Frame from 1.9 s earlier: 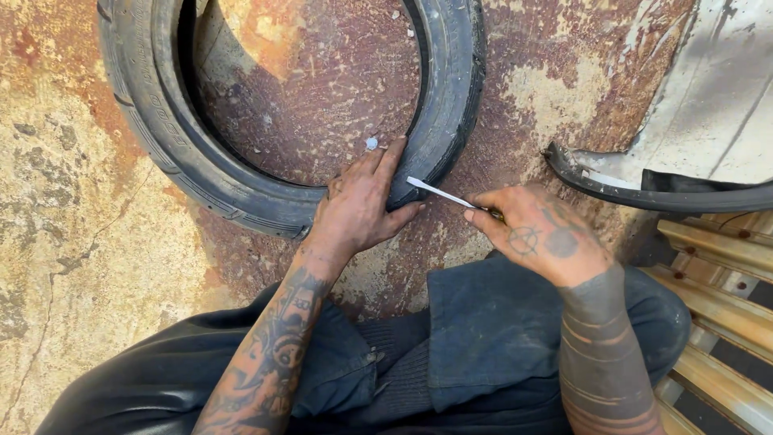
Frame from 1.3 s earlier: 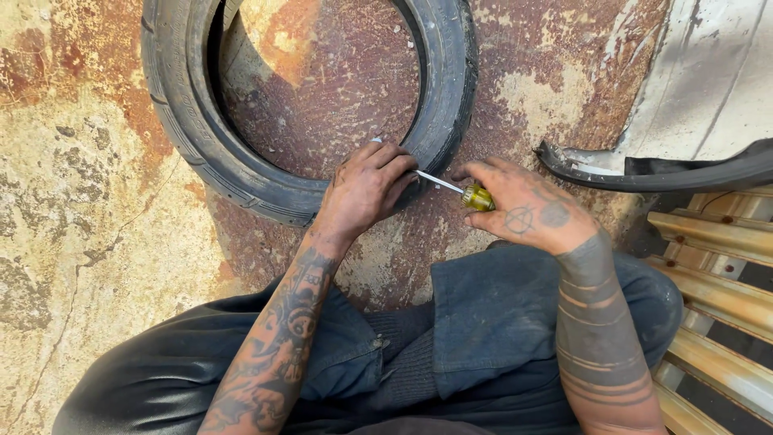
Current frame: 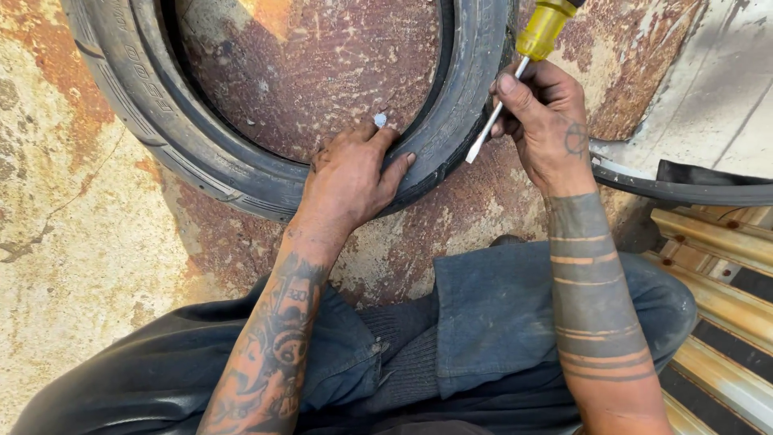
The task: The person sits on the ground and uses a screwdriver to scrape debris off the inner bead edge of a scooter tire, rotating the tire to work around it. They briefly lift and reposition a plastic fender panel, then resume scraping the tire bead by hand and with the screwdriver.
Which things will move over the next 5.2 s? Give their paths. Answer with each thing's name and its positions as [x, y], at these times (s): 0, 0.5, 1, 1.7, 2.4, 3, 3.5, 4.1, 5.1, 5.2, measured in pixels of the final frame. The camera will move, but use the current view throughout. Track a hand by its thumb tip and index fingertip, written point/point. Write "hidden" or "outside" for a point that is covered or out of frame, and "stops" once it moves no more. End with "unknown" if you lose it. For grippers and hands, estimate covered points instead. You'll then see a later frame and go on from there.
yellow-handled flathead screwdriver: [529, 54] [536, 54] [484, 72] [534, 54] [523, 57] [502, 75] [504, 68] [501, 80] [523, 70] [517, 72]
black scooter tire: [292, 30] [299, 41] [300, 39] [299, 40] [298, 58] stops
right hand: [505, 85]/[502, 78] [503, 77]/[504, 82] [456, 115]/[453, 112] [490, 94]/[496, 84] [483, 96]/[489, 91] [463, 124]/[465, 111] [471, 119]/[474, 107] [460, 128]/[463, 121] [481, 117]/[483, 102] [475, 120]/[477, 108]

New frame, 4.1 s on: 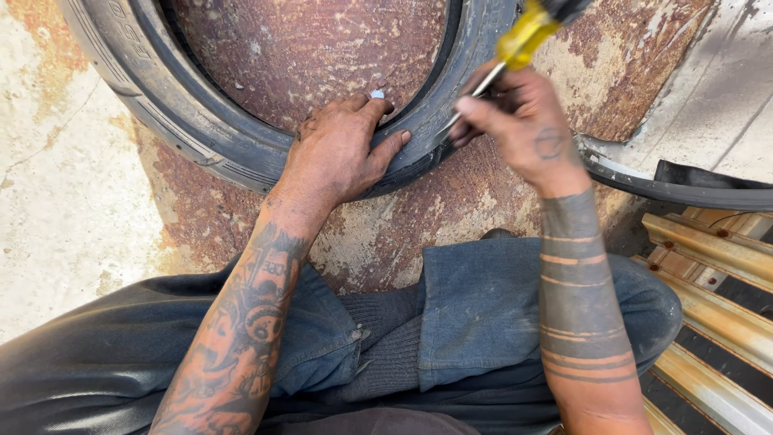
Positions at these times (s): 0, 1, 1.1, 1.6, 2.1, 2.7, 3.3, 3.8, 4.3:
yellow-handled flathead screwdriver: [510, 57] [534, 48] [527, 49] [515, 50] [541, 41] [496, 62] [535, 53] [522, 62] [498, 69]
right hand: [461, 107]/[464, 99] [484, 96]/[488, 81] [478, 99]/[481, 87] [468, 101]/[473, 87] [489, 85]/[497, 76] [451, 116]/[453, 97] [480, 99]/[486, 85] [470, 112]/[477, 98] [454, 126]/[462, 107]

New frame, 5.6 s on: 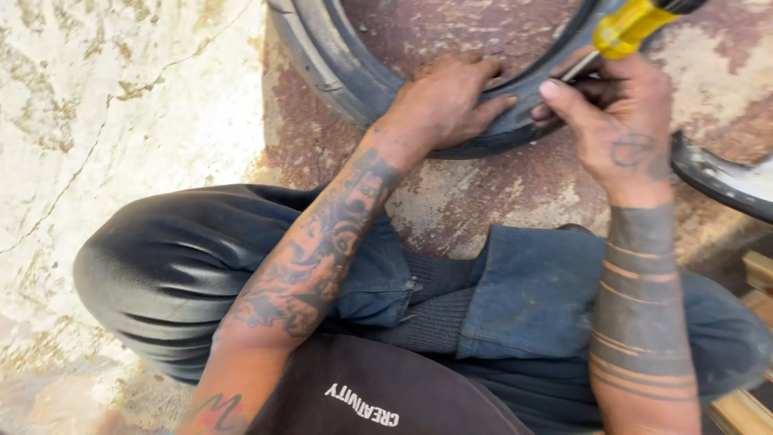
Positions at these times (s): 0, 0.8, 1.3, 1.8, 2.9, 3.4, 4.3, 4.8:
yellow-handled flathead screwdriver: [611, 43] [572, 100] [553, 156] [560, 159] [551, 172] [568, 175] [553, 168] [565, 164]
black scooter tire: [453, 18] outside outside outside outside outside outside outside
left hand: [505, 99]/[494, 72] [492, 107]/[500, 97] [491, 107]/[500, 89] [486, 93]/[496, 79] [483, 86]/[491, 70] stops
right hand: [549, 92]/[561, 66] [526, 115]/[540, 97] [518, 173]/[546, 133] [525, 170]/[544, 135] [514, 181]/[534, 144] [528, 182]/[554, 145] [512, 178]/[546, 138] [533, 166]/[551, 131]

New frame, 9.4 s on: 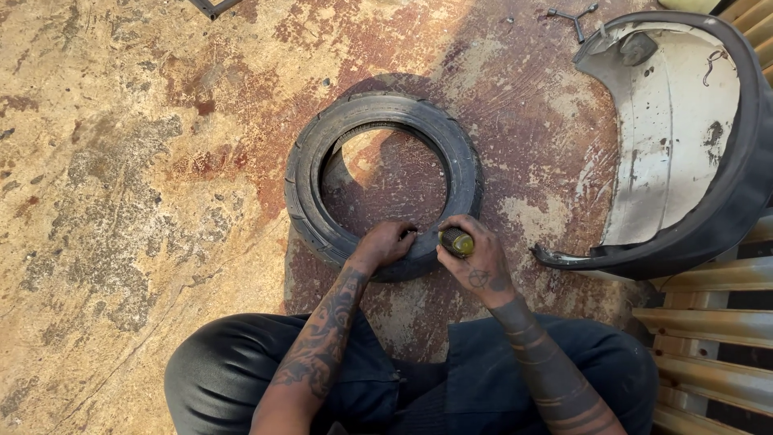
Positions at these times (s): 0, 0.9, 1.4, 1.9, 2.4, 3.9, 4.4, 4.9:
right hand: [437, 246]/[440, 229] [428, 249]/[433, 232] [422, 253]/[425, 234] [439, 241]/[446, 225] [444, 235]/[450, 220] [426, 246]/[434, 229] [435, 240]/[441, 223] [438, 243]/[442, 223]

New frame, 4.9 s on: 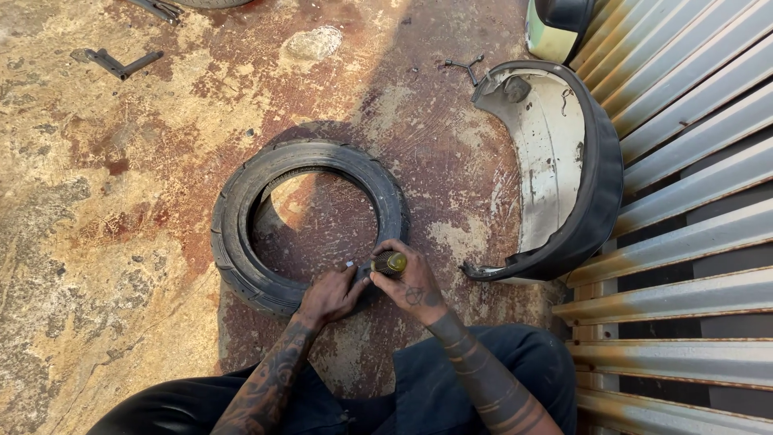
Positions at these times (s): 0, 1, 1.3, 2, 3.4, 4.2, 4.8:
yellow-handled flathead screwdriver: [385, 262] [409, 253] [377, 276] [386, 267] [367, 292] [364, 294] [372, 285]
black scooter tire: [310, 230] [317, 222] [322, 219] stops
left hand: [361, 278]/[354, 273] [360, 305]/[345, 271] [358, 308]/[349, 269] [365, 296]/[351, 273] stops
right hand: [371, 271]/[374, 253] [389, 263]/[398, 247] [358, 287]/[364, 267] [372, 275]/[373, 258] [350, 299]/[349, 281] [350, 297]/[346, 283] [360, 288]/[357, 275]

